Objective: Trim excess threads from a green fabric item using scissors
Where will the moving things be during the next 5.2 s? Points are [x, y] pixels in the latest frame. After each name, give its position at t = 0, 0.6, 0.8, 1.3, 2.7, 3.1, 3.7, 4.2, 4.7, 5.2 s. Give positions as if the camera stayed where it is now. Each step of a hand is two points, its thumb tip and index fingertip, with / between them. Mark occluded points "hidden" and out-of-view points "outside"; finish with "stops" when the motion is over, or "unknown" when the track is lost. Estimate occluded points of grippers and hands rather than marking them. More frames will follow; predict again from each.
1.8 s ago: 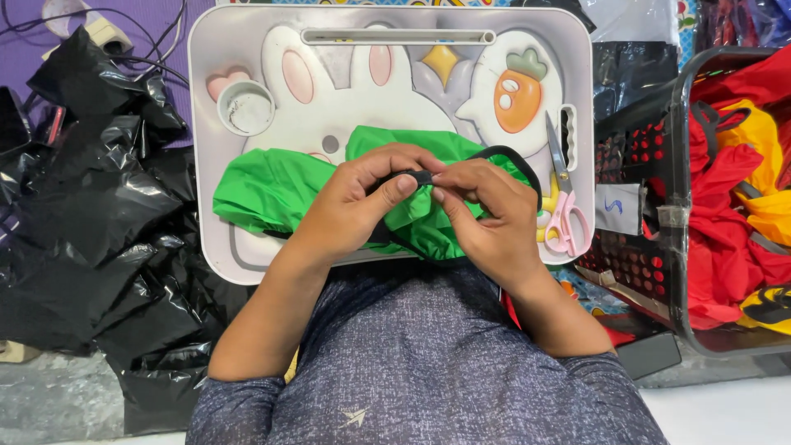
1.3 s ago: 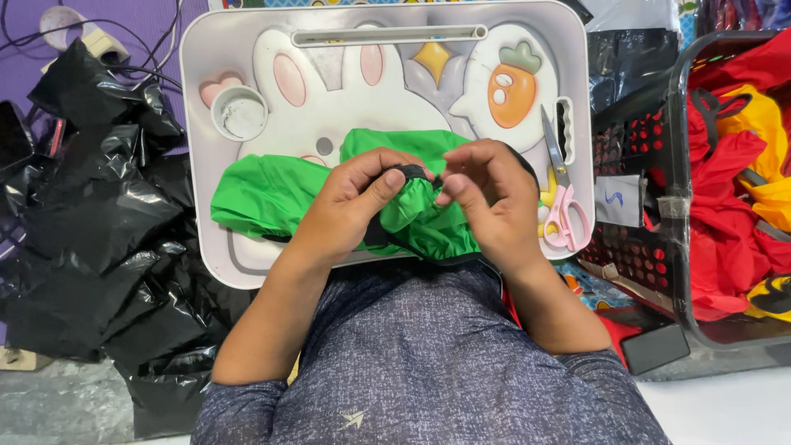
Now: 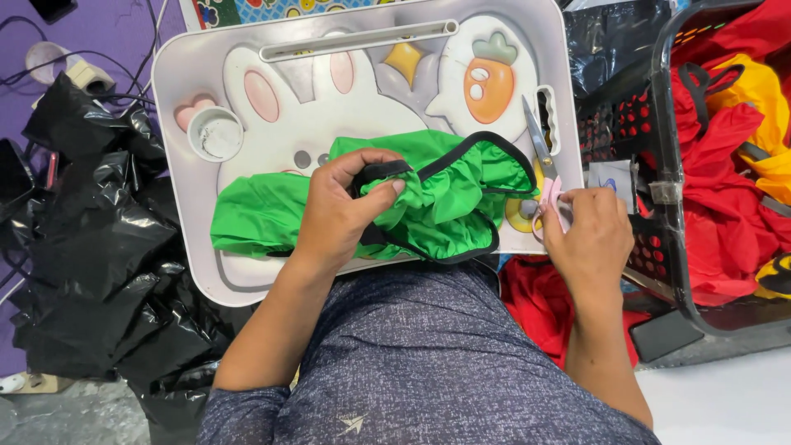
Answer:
green fabric item with black trim: [393, 205] [387, 202] [381, 205] [372, 212] [373, 207] [370, 209] [365, 208] [361, 209] [355, 211] [351, 212]
pink-handled scissors: [548, 168] [553, 170] [555, 162] [496, 213] [510, 200] [490, 216] [481, 215] [489, 207] [515, 202] [488, 204]
left hand: [402, 184]/[398, 163] [406, 172]/[396, 155] [401, 170]/[391, 148] [391, 169]/[385, 148] [390, 178]/[381, 158] [396, 183]/[385, 171] [395, 188]/[388, 172] [391, 187]/[388, 171] [380, 186]/[387, 175] [364, 160]/[375, 151]
right hand: [548, 209]/[568, 200] [552, 221]/[568, 205] [563, 226]/[570, 205] [496, 276]/[510, 239] [505, 276]/[517, 236] [500, 276]/[512, 238] [502, 266]/[508, 239] [510, 254]/[516, 235] [498, 261]/[525, 231] [506, 258]/[521, 225]

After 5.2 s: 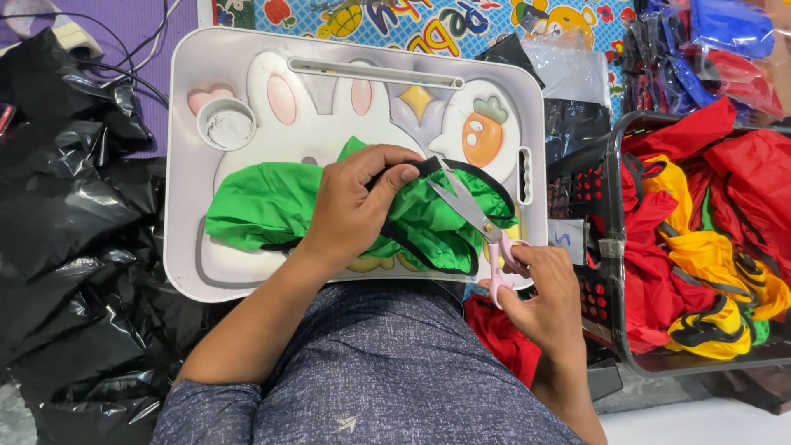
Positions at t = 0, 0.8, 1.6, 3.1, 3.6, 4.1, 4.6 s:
pink-handled scissors: [488, 229] [515, 221] [504, 209] [499, 233] stops
left hand: [414, 164]/[422, 159] [401, 175]/[398, 147] [408, 184]/[405, 144] [409, 196]/[400, 144] [409, 198]/[406, 144] [406, 198]/[400, 145] [407, 194]/[393, 144]
right hand: [496, 280]/[513, 251] [518, 268]/[538, 247] [510, 256]/[525, 239] [524, 277]/[531, 253] [527, 278]/[535, 255] [532, 272]/[539, 253] [515, 280]/[522, 261]

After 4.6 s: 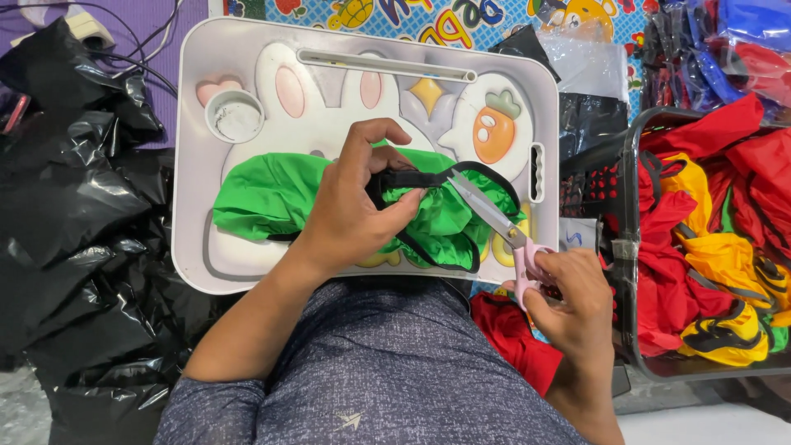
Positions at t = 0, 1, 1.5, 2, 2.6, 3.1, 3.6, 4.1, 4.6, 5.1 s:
green fabric item with black trim: [391, 200] [382, 201] [394, 202] [401, 195] [398, 201] [401, 204] [406, 211] [409, 211] [404, 209] [401, 206]
pink-handled scissors: [513, 234] [529, 223] [562, 165] [549, 138] [504, 115] [530, 144] [558, 128] [595, 157] [588, 135] [511, 200]
left hand: [415, 190]/[403, 138] [410, 188]/[391, 139] [426, 214]/[427, 165] [440, 220]/[441, 196] [447, 228]/[451, 150] [445, 214]/[432, 175] [437, 208]/[440, 174] [427, 194]/[425, 175] [421, 188]/[419, 171] [405, 167]/[397, 155]
right hand: [525, 279]/[532, 261] [498, 271]/[522, 254] [470, 226]/[501, 204] [474, 192]/[494, 181] [457, 176]/[471, 167] [458, 202]/[488, 183] [482, 181]/[514, 168] [503, 190]/[548, 181] [505, 170]/[541, 167] [470, 257]/[505, 226]

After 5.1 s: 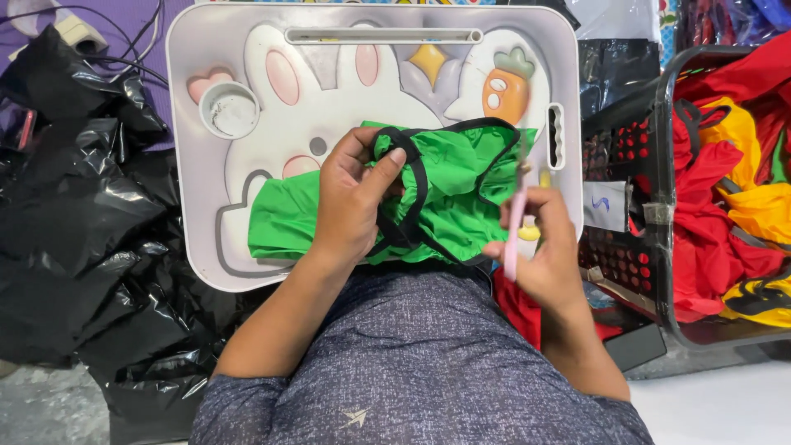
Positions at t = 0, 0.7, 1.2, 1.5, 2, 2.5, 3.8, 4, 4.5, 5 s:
pink-handled scissors: [522, 177] [461, 207] [467, 201] [465, 201] [477, 207] [472, 197] [467, 209] [466, 207] [468, 202] [472, 197]
left hand: [401, 153]/[393, 140] [391, 149]/[385, 145] [389, 149]/[381, 144] [389, 151]/[380, 146] [398, 154]/[387, 144] [405, 169]/[396, 150] [396, 157]/[388, 154] [398, 159]/[387, 156] stops
right hand: [480, 241]/[517, 205] [457, 263]/[479, 239] [472, 250]/[490, 234] [475, 250]/[489, 234] [465, 269]/[493, 240] [479, 246]/[497, 227] [461, 259]/[489, 237] [461, 258]/[488, 236] [466, 253]/[495, 231] [483, 242]/[500, 227]

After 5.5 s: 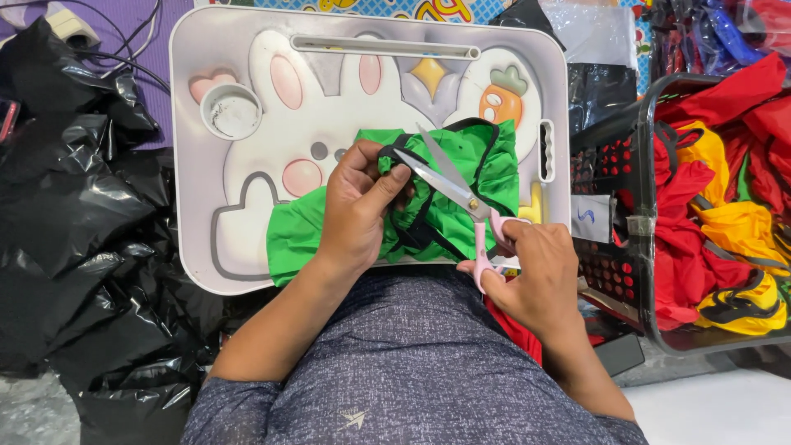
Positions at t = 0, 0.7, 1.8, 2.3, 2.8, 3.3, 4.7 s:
pink-handled scissors: [475, 204] [470, 204] [473, 204] [471, 216] [464, 221] [456, 224] [497, 114]
left hand: [406, 167]/[395, 164] [406, 174]/[394, 168] [408, 170]/[399, 148] [398, 173]/[388, 150] [398, 185]/[391, 160] [397, 191]/[391, 166] [445, 216]/[433, 150]
right hand: [473, 257]/[502, 233] [477, 256]/[499, 235] [482, 258]/[499, 236] [464, 267]/[490, 240] [468, 269]/[490, 244] [467, 262]/[480, 244] [438, 191]/[459, 172]

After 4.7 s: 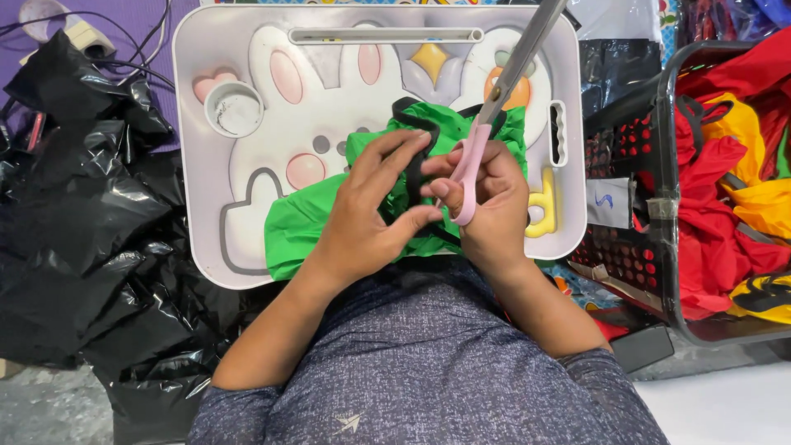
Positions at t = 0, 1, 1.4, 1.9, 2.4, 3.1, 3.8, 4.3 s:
green fabric item with black trim: [405, 188] [397, 189] [397, 188] [392, 187] [396, 191] [393, 188] stops
pink-handled scissors: [494, 96] [458, 202] [460, 205] [462, 213] [485, 201] [457, 203] [466, 202] [471, 204]
left hand: [442, 205]/[426, 137] [386, 155]/[391, 141] [386, 157]/[390, 147] [381, 155]/[385, 137] [373, 156]/[374, 144] [376, 155]/[377, 147] [372, 161]/[374, 154] [371, 160]/[373, 153]
right hand: [435, 180]/[458, 159] [456, 259]/[480, 234] [463, 252]/[484, 235] [460, 268]/[484, 245] [470, 258]/[493, 240] [455, 259]/[478, 239] [483, 246]/[492, 240] [468, 258]/[493, 240]

